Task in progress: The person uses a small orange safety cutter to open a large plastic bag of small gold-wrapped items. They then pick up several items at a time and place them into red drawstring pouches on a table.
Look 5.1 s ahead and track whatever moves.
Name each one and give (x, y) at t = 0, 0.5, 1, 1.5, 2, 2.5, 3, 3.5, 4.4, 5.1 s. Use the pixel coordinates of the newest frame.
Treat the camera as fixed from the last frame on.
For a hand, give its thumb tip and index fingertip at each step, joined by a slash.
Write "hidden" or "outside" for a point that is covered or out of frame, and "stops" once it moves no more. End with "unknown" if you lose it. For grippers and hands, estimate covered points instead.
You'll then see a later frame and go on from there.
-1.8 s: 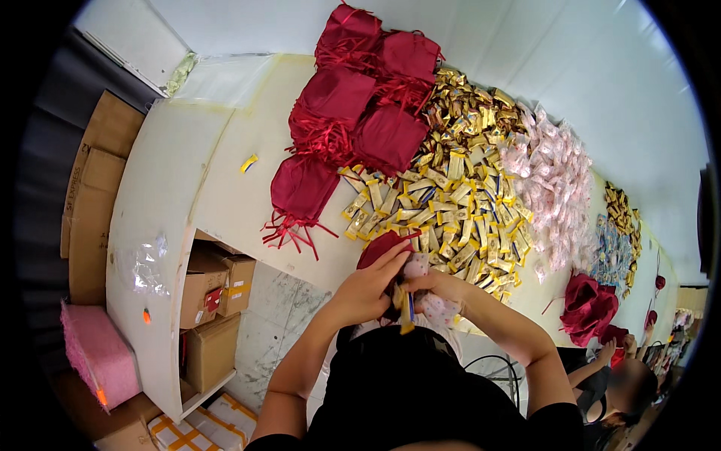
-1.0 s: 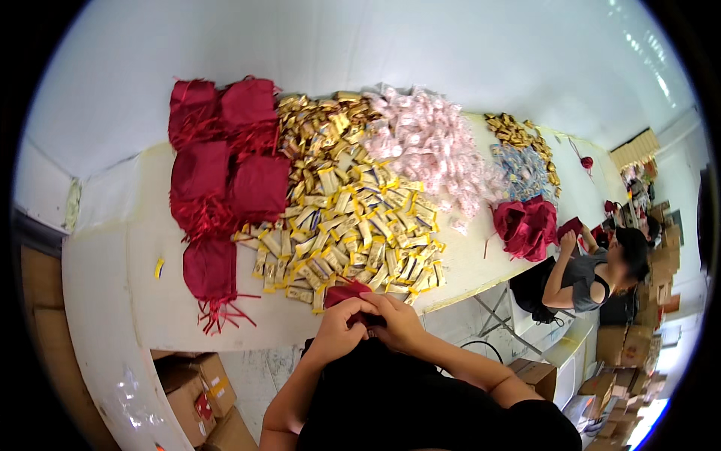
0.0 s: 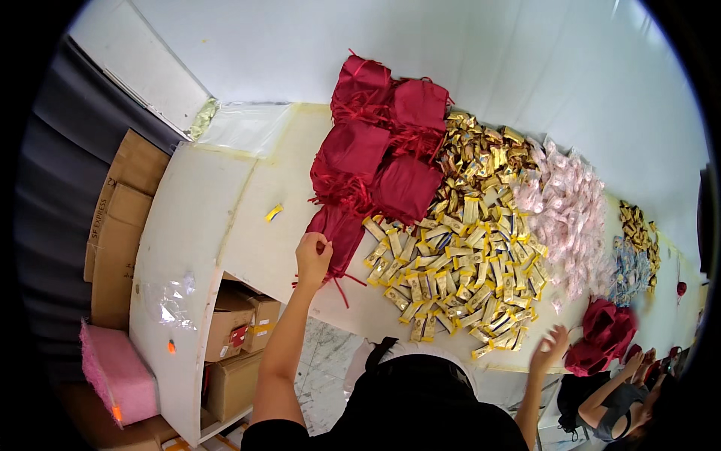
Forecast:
red drawstring pouch: (337, 237) (348, 271) (300, 252) (361, 283) (401, 291) (412, 309) (422, 308) (425, 301) (423, 292) (427, 281)
handful of wrapped candies: hidden hidden hidden hidden hidden hidden hidden hidden (561, 285) (553, 261)
left hand: (331, 244)/(327, 243) (347, 301)/(340, 298) (304, 273)/(299, 268) (319, 245)/(314, 235) (398, 308)/(392, 305) (404, 304)/(403, 297) (392, 314)/(409, 308) (389, 306)/(411, 290) (390, 299)/(407, 284) (395, 290)/(409, 275)
right hand: (545, 339)/(555, 326) (349, 295)/(350, 280) (312, 264)/(309, 264) (366, 266)/(373, 273) (387, 319)/(396, 311) (416, 310)/(421, 305) (461, 320)/(469, 317) (511, 324)/(533, 313) (551, 301)/(566, 284) (552, 266)/(554, 248)

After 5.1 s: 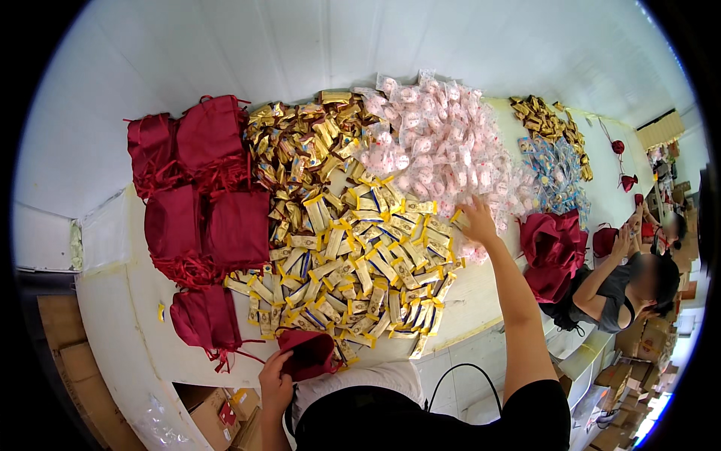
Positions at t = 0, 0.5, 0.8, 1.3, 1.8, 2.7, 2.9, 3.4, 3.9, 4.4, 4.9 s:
red drawstring pouch: (308, 353) (312, 353) (331, 340) (315, 389) (297, 374) (273, 380) (277, 378) (288, 369) (321, 362) (522, 276) (546, 275)
handful of wrapped candies: (463, 221) (463, 232) (474, 227) (438, 327) (300, 427) (249, 392) (253, 388) (280, 382) hidden hidden hidden
gold-wrapped candies: hidden hidden hidden hidden hidden (293, 220) (301, 198) (299, 323) hidden hidden hidden
left hand: (283, 375)/(289, 353) (284, 373)/(291, 350) (298, 364)/(310, 343) (290, 398)/(305, 384) (279, 408)/(289, 386) (242, 410)/(230, 377) (249, 410)/(234, 378) (273, 404)/(254, 366) (311, 398)/(306, 362) (269, 361)/(256, 341) (229, 328)/(222, 330)
right hand: (465, 226)/(458, 206) (454, 253)/(454, 230) (460, 253)/(462, 229) (440, 324)/(446, 308) (299, 428)/(288, 410) (299, 232)/(295, 212) (306, 216)/(300, 198) (305, 311)/(303, 304) (337, 398)/(329, 364) (518, 288)/(528, 282) (504, 288)/(517, 277)

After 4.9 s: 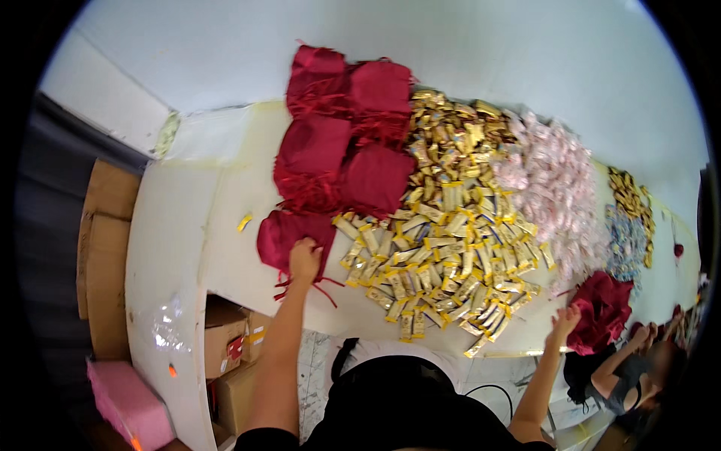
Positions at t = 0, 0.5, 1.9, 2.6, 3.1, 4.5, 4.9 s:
red drawstring pouch: (295, 240) (302, 232) (330, 219) (409, 303) (404, 316) (419, 283) (428, 271)
pile of pink-wrapped candies: (552, 192) (553, 180) (531, 171) (531, 182) stops
left hand: (319, 251)/(311, 249) (287, 251)/(286, 251) (295, 244)/(291, 246) (373, 315)/(370, 310) (367, 321)/(388, 310) (376, 288)/(389, 279) (386, 280)/(400, 270)
right hand: (559, 308)/(571, 304) (560, 261)/(576, 251) (539, 195)/(538, 187) (428, 307)/(430, 281) (451, 256)/(443, 241) (560, 238)/(572, 249) (551, 240)/(566, 240)

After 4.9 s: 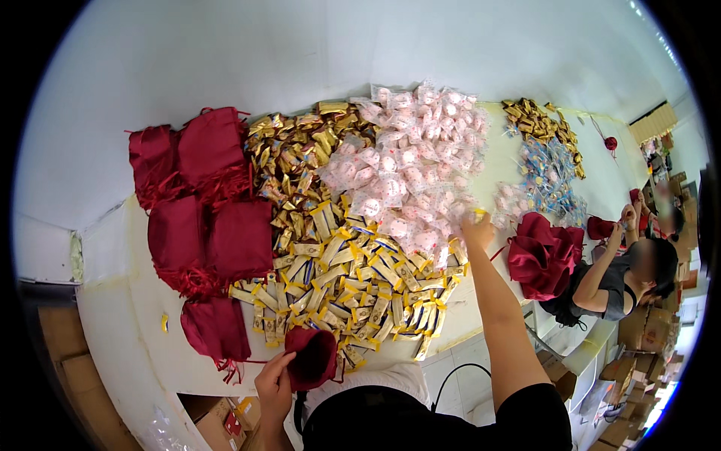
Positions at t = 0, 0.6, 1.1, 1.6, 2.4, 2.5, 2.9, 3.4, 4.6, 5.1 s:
red drawstring pouch: (310, 356) (326, 360) (308, 370) (298, 369) (298, 379) (297, 375) (308, 373) (339, 358) (468, 340) (516, 263)
handful of wrapped candies: (474, 218) (459, 292) (377, 296) (315, 244) (326, 393) (330, 389) (342, 396) (346, 360) hidden hidden
left hand: (283, 368)/(291, 354) (298, 388)/(304, 373) (274, 399)/(275, 385) (267, 394)/(264, 374) (293, 402)/(293, 377) (292, 401)/(292, 379) (307, 405)/(313, 383) (341, 396)/(345, 369) (390, 390)/(408, 373) (294, 386)/(298, 372)
right hand: (466, 219)/(484, 211) (483, 291)/(466, 248) (366, 320)/(360, 258) (310, 260)/(311, 238) (324, 403)/(303, 388) (325, 401)/(305, 386) (337, 404)/(324, 400) (324, 369)/(321, 354) (479, 347)/(479, 340) (486, 281)/(494, 259)

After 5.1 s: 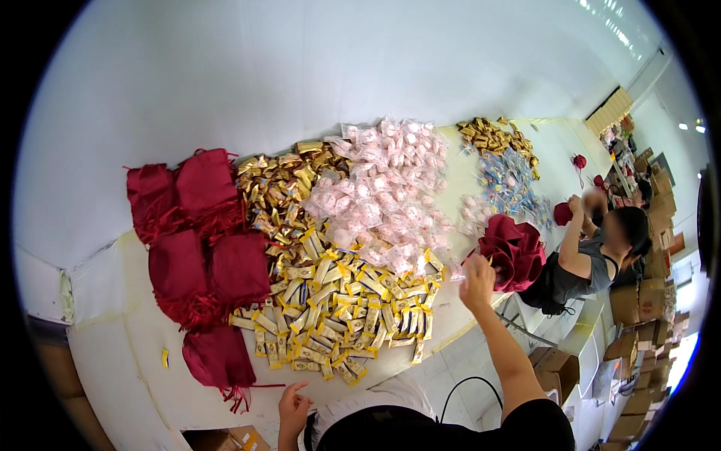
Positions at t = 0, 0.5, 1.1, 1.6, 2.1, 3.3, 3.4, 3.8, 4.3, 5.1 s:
red drawstring pouch: (240, 268) (240, 268) (240, 268) (240, 268) (240, 268) (239, 277) (237, 273) (311, 346) (323, 393) (322, 395)
small bunch of pink candies: (475, 214) (473, 207) (511, 173) hidden hidden hidden hidden hidden hidden hidden
blue-wrapped lollipop: hidden (470, 146) (470, 146) (471, 149) (441, 157) hidden hidden hidden hidden hidden
left hand: (305, 401)/(306, 387) (307, 407)/(307, 400) (322, 332)/(321, 328) (327, 340)/(326, 336) (335, 411)/(334, 404) (258, 294)/(249, 292) (251, 289)/(248, 289) (293, 376)/(290, 378) (302, 420)/(297, 413) (300, 413)/(302, 394)
right hand: (466, 282)/(469, 260) (473, 198)/(482, 195) (506, 175)/(512, 166) (476, 163)/(481, 156) (438, 193)/(439, 175) (449, 349)/(451, 341) (448, 348)/(450, 339) (349, 371)/(345, 340) (353, 388)/(338, 372) (380, 319)/(380, 297)

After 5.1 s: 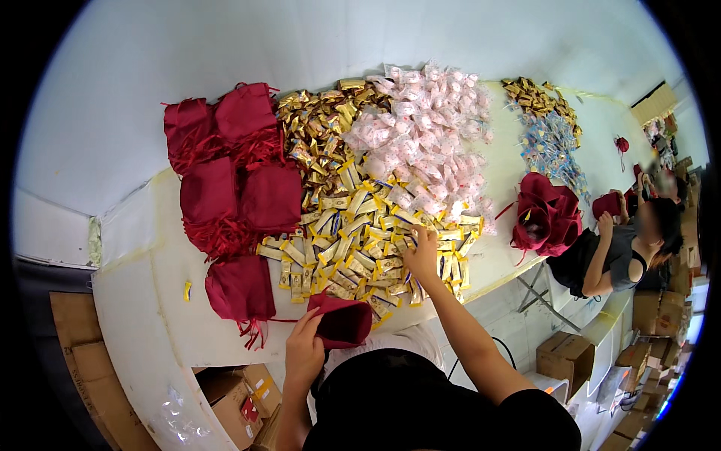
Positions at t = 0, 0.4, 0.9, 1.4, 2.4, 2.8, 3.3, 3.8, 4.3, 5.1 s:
red drawstring pouch: (340, 320) (341, 313) (338, 315) (339, 316) (334, 316) (320, 321) (328, 325) (311, 307) (359, 303) (349, 319)
handful of wrapped candies: (412, 236) (430, 250) (477, 227) (492, 208) (322, 171) (305, 173) (316, 186) (337, 327) (340, 325) (344, 324)
pink-wrapped candy: hidden hidden hidden hidden hidden hidden hidden hidden (409, 272) (382, 302)
left hand: (314, 336)/(321, 314) (313, 326)/(321, 305) (313, 332)/(319, 311) (318, 333)/(324, 312) (309, 336)/(313, 314) (299, 341)/(297, 320) (307, 344)/(302, 320) (309, 335)/(296, 296) (348, 326)/(348, 290) (332, 339)/(329, 302)
right hand: (411, 251)/(413, 227) (421, 256)/(430, 249) (473, 226)/(480, 223) (479, 209)/(489, 192) (319, 185)/(310, 157) (300, 190)/(302, 176) (311, 200)/(321, 193) (348, 333)/(323, 328) (356, 311)/(349, 307) (390, 313)/(392, 290)

